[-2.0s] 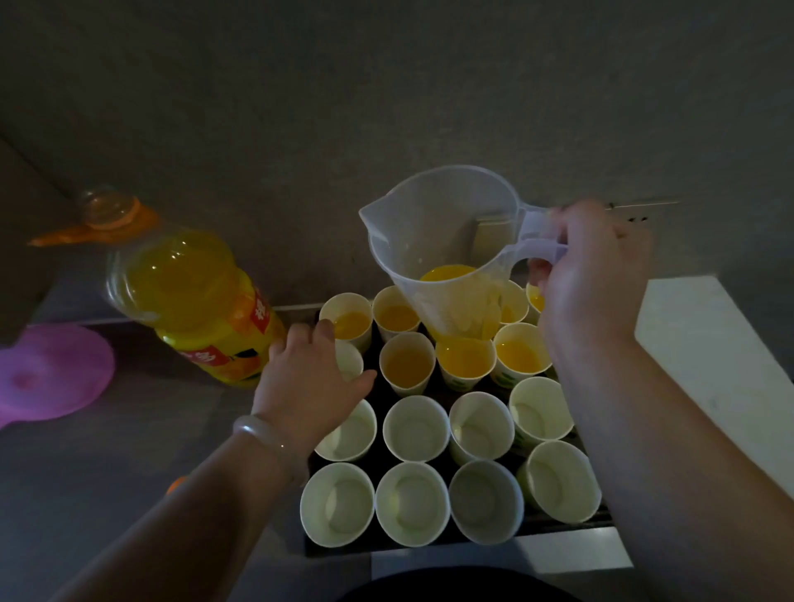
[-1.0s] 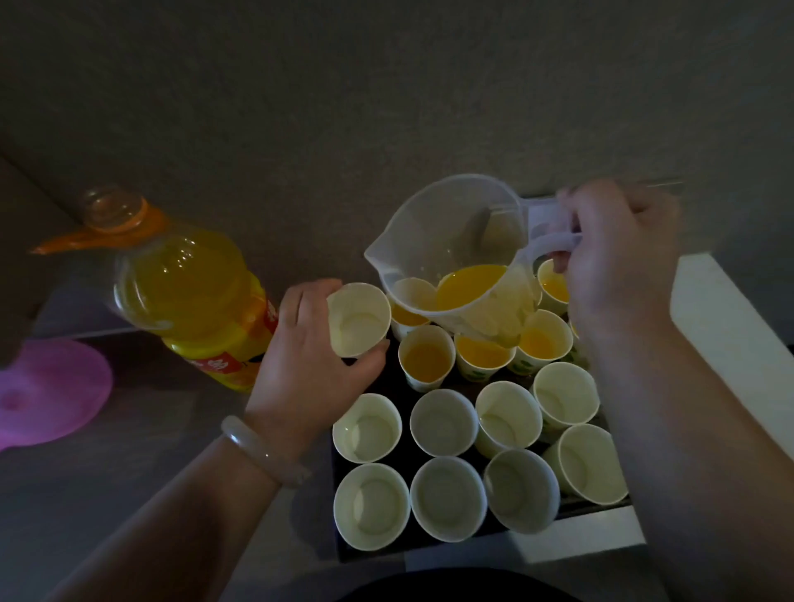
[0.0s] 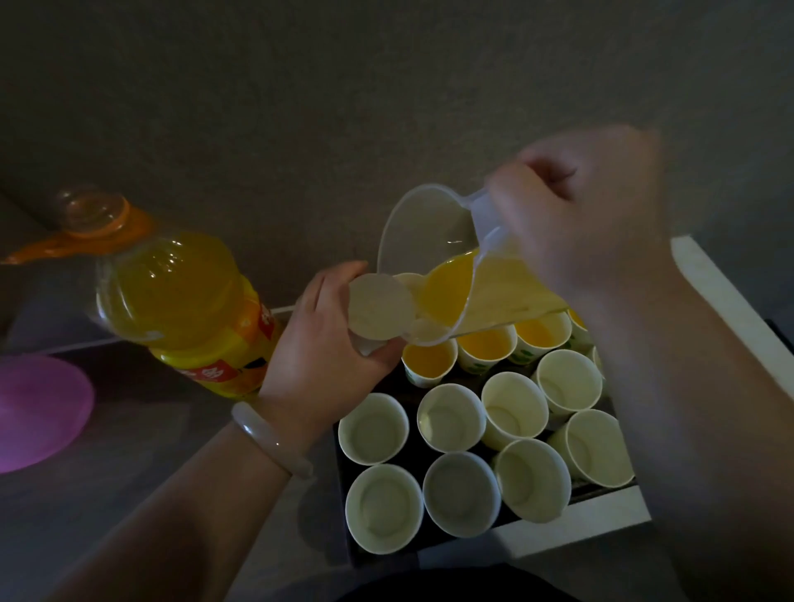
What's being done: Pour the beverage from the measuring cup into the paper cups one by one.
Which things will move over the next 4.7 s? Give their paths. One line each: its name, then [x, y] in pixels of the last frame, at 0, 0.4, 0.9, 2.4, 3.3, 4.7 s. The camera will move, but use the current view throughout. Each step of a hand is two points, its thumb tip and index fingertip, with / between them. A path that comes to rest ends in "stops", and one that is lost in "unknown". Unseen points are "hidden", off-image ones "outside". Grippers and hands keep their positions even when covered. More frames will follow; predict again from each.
clear plastic measuring cup: [465, 271] [460, 269] [437, 270] [421, 278] [467, 244] [451, 255]
white paper cup: [378, 308] [385, 308] [380, 310] [360, 325] [362, 341] [368, 362]
left hand: [406, 336]/[364, 259] [409, 337]/[372, 264] [410, 339]/[374, 274] [395, 343]/[361, 283] [393, 358]/[355, 296] [390, 380]/[356, 311]
right hand: [502, 176]/[564, 213] [489, 173]/[553, 207] [454, 177]/[516, 205] [435, 186]/[497, 218] [559, 175]/[575, 220] [552, 192]/[550, 233]

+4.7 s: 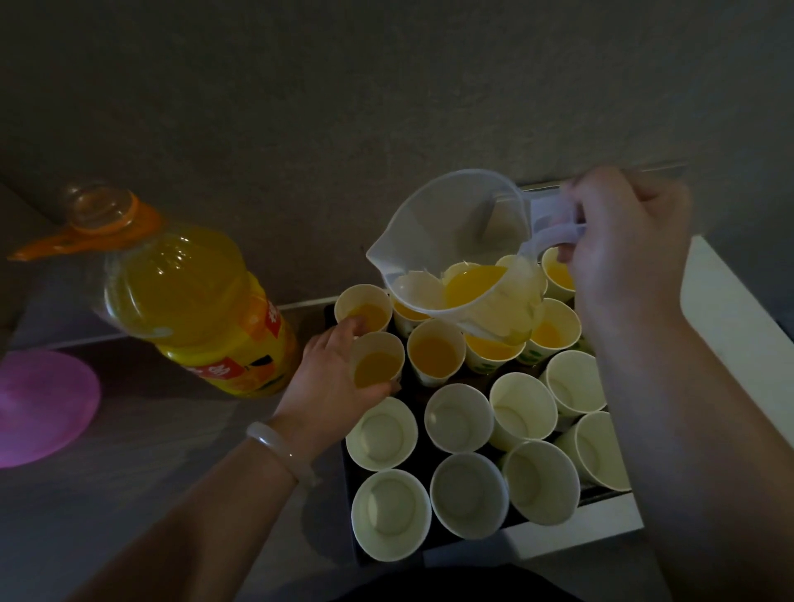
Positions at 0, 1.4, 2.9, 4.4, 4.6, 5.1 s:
clear plastic measuring cup: [464, 254] [433, 328] [452, 277] [482, 255] [486, 259] [494, 262]
white paper cup: [381, 433] [381, 433] [381, 433] [382, 409] [374, 386] [399, 324]
left hand: [398, 380]/[364, 309] [330, 339]/[344, 323] [295, 304]/[306, 275] [407, 426]/[364, 373] [397, 397]/[366, 357] [429, 352]/[389, 262]
right hand: [570, 192]/[566, 233] [444, 260]/[500, 280] [578, 213]/[572, 242] [605, 196]/[603, 232] [606, 195]/[611, 237] [552, 172]/[606, 215]

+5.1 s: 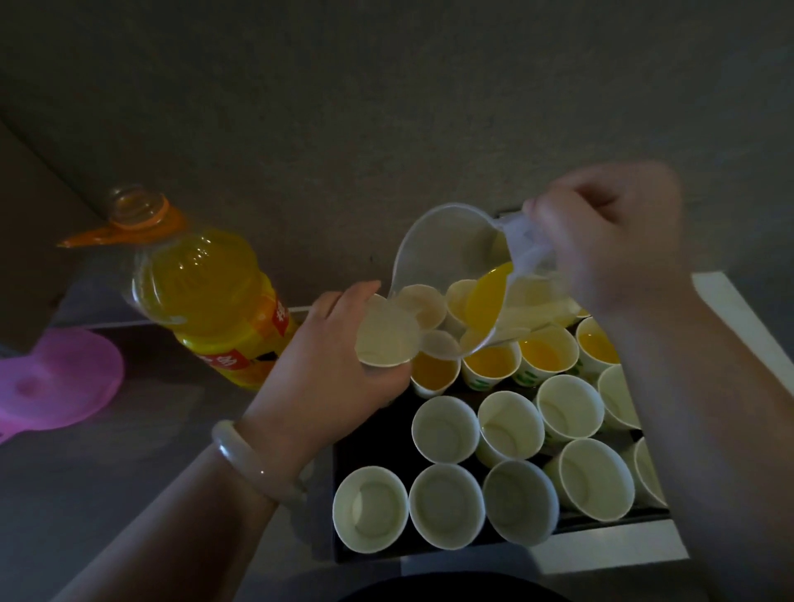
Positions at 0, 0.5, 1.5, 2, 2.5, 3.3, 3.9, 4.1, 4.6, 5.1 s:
clear plastic measuring cup: [475, 281] [446, 280] [424, 285] [437, 285] [448, 286] [478, 272] [479, 308] [477, 313] [477, 311] [476, 332]
white paper cup: [387, 331] [391, 331] [393, 332] [388, 332] [383, 332] [379, 360] [382, 399] [379, 407] [379, 422] [387, 427]
left hand: [415, 361]/[386, 274] [416, 360]/[383, 272] [418, 362]/[385, 287] [416, 363]/[381, 288] [412, 360]/[373, 279] [412, 390]/[380, 301] [410, 425]/[382, 337] [408, 433]/[377, 346] [402, 441]/[364, 363] [414, 449]/[374, 365]
right hand: [532, 201]/[579, 244] [479, 193]/[538, 231] [444, 206]/[505, 240] unknown

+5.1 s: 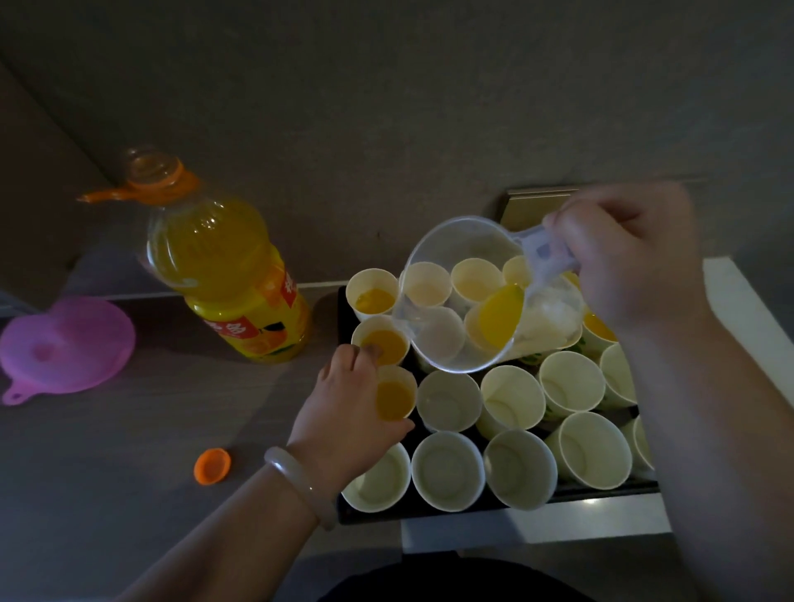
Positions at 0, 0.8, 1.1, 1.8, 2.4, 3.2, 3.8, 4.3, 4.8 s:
clear plastic measuring cup: [481, 295] [449, 333] [451, 336] [425, 356] [417, 361] [457, 331] [483, 273] [443, 268] [325, 287]
left hand: [417, 416]/[380, 335] [357, 378]/[362, 391] [353, 375]/[351, 400] [351, 363]/[354, 392] [353, 358]/[356, 392] [335, 326]/[339, 356] [320, 308]/[340, 308] [279, 280]/[307, 286] [161, 311]/[205, 316]
right hand: [554, 223]/[578, 261] [476, 273]/[526, 296] [476, 279]/[524, 303] [437, 307]/[485, 325] [424, 320]/[476, 333] [487, 271]/[528, 295] [595, 197]/[564, 213] [569, 204]/[544, 242] [455, 234]/[423, 278]

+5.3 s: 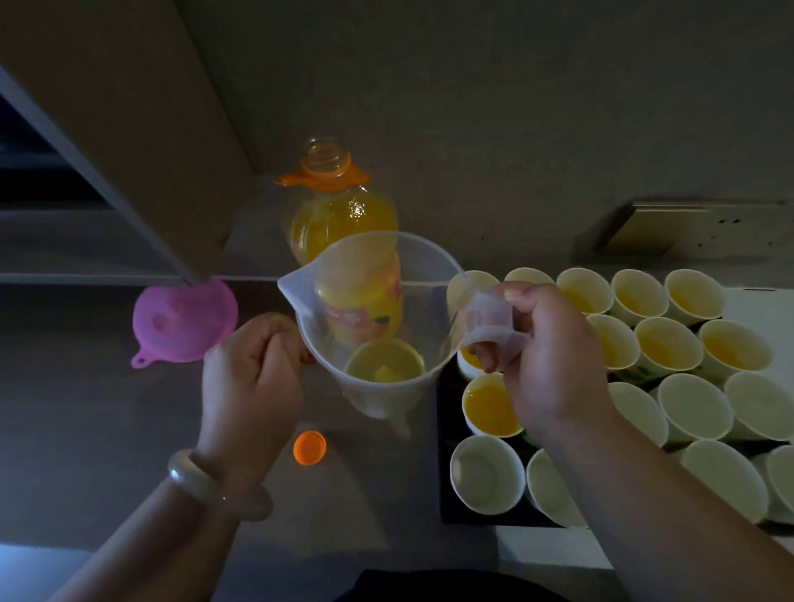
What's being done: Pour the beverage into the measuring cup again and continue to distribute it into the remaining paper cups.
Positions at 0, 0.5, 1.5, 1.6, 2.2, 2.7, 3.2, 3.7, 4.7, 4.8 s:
clear plastic measuring cup: [381, 320] [331, 349] [317, 355] stops
large orange juice bottle: [347, 248] [347, 248] [347, 248] [347, 248] [344, 244] [354, 239] [361, 232] [367, 229] [421, 212] [426, 212]
left hand: [279, 344]/[291, 368] [273, 347]/[288, 359] [276, 353]/[291, 362] [259, 344]/[280, 350] [312, 252]/[276, 194] [336, 240]/[293, 171] [348, 228]/[308, 162] [349, 224]/[317, 164] [349, 347]/[366, 326] [382, 405]/[403, 389]
right hand: [501, 296]/[494, 335] [433, 333]/[411, 346] [390, 307]/[394, 280] [361, 281]/[399, 216] [309, 274]/[372, 175] [339, 285]/[390, 169] [333, 265]/[404, 166] [341, 257]/[407, 170] [384, 226]/[489, 142] [390, 227]/[491, 146]

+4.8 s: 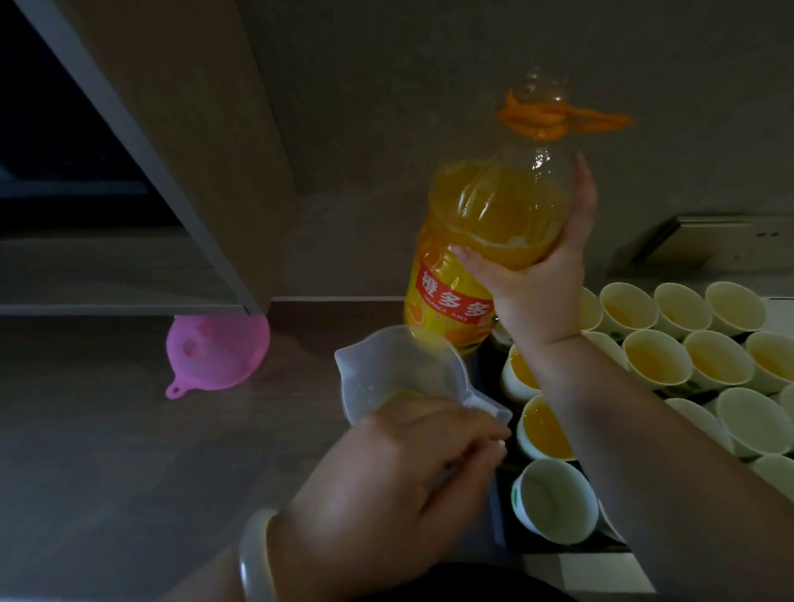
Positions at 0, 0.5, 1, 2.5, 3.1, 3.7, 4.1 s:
clear plastic measuring cup: [403, 375] [408, 394] [410, 387] [377, 324] [388, 348] stops
large orange juice bottle: [486, 232] [475, 237] [476, 233] [549, 230] [495, 325] [462, 390] [440, 411]
left hand: [496, 441]/[511, 422] [548, 483]/[517, 378] [528, 430]/[499, 356] [368, 367]/[389, 373] [402, 303]/[426, 314] [465, 302]/[458, 206] [440, 340]/[440, 288]
right hand: [459, 249]/[566, 167] [448, 259]/[542, 176] [452, 255]/[541, 173] [501, 249]/[671, 108] [454, 352]/[591, 186] [423, 421]/[522, 245] [392, 422]/[488, 279]

